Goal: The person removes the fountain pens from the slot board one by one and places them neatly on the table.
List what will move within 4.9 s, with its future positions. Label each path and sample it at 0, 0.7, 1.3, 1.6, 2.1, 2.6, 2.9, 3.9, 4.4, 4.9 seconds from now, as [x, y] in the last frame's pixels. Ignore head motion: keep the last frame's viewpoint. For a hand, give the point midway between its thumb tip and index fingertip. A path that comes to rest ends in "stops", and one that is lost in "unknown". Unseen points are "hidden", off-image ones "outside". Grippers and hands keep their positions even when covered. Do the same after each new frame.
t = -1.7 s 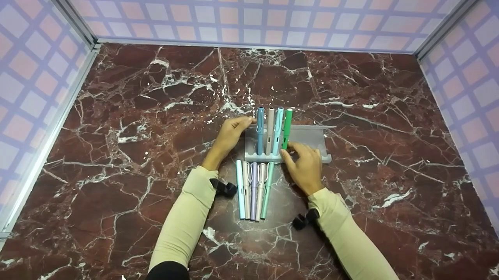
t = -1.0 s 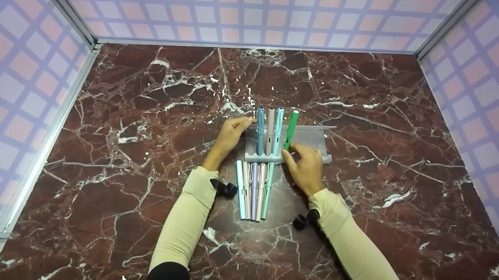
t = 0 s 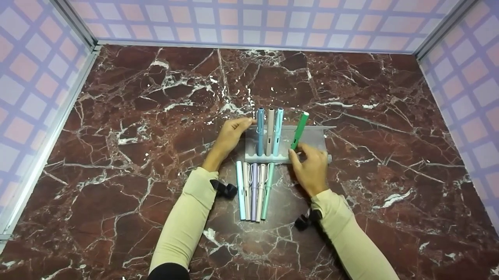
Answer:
bright green fountain pen: [299, 133] [304, 133] [314, 133] [319, 134] [328, 134] [331, 134] [336, 133] [352, 138] [352, 139] [354, 152]
right hand: [288, 146] [293, 146] [302, 146] [307, 146] [314, 146] [316, 146] [321, 146] [337, 147] [338, 146] [340, 157]

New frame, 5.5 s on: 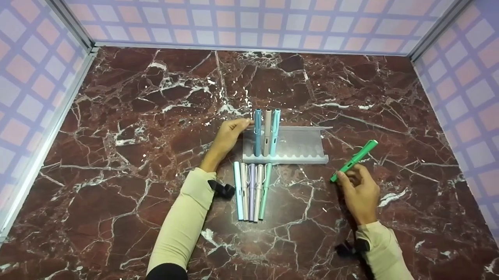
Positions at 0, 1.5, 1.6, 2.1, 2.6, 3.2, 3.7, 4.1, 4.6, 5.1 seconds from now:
bright green fountain pen: [354, 161] [283, 173] [280, 178] [276, 194] stops
right hand: [339, 166] [273, 181] [272, 186] [270, 203] [271, 200] [280, 177] [279, 165] [276, 143] stops

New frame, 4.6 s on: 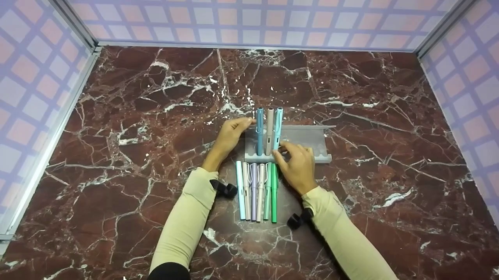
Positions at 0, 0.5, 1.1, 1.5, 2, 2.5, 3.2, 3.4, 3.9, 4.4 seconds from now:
light blue fountain pen: [278, 131] [284, 130] [289, 133] [290, 132] [306, 136] [310, 141] [319, 143] [321, 142] [333, 143] [341, 143]
right hand: [273, 144] [276, 144] [282, 145] [282, 146] [294, 145] [296, 144] [304, 145] [306, 145] [318, 145] [325, 145]

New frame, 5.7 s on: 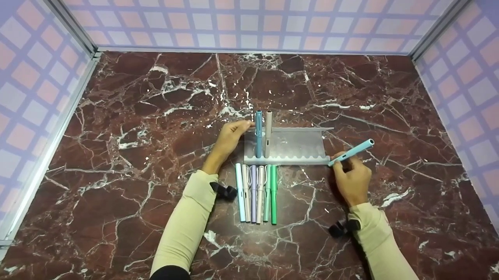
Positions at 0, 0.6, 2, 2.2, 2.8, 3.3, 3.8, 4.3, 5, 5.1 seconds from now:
light blue fountain pen: [351, 152] [351, 164] [308, 179] [299, 183] [284, 191] [285, 191] [280, 193] stops
right hand: [333, 155] [332, 165] [297, 186] [289, 190] [277, 197] [277, 198] [281, 197] [283, 184] [278, 178] [280, 172]

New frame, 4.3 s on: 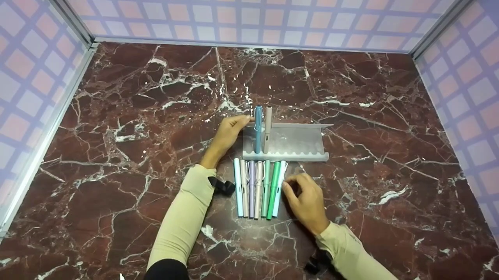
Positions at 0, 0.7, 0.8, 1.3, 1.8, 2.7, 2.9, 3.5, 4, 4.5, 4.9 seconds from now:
beige fountain pen: [268, 130] [268, 130] [268, 130] [268, 130] [268, 128] [274, 130] [275, 129] [281, 130] [288, 129] [295, 132] [299, 129]
right hand: [281, 180] [277, 174] [278, 168] [273, 144] [263, 141] [267, 143] [269, 143] [271, 144] [277, 143] [283, 144] [289, 140]

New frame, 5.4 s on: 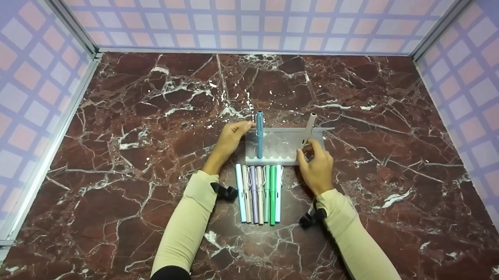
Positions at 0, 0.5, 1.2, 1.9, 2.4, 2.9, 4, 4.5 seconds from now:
beige fountain pen: [307, 133] [320, 133] [335, 134] [351, 138] [355, 137] [357, 149] [349, 157] [341, 167]
right hand: [298, 143] [309, 143] [324, 143] [338, 144] [350, 137] [349, 144] [339, 154] [332, 165]

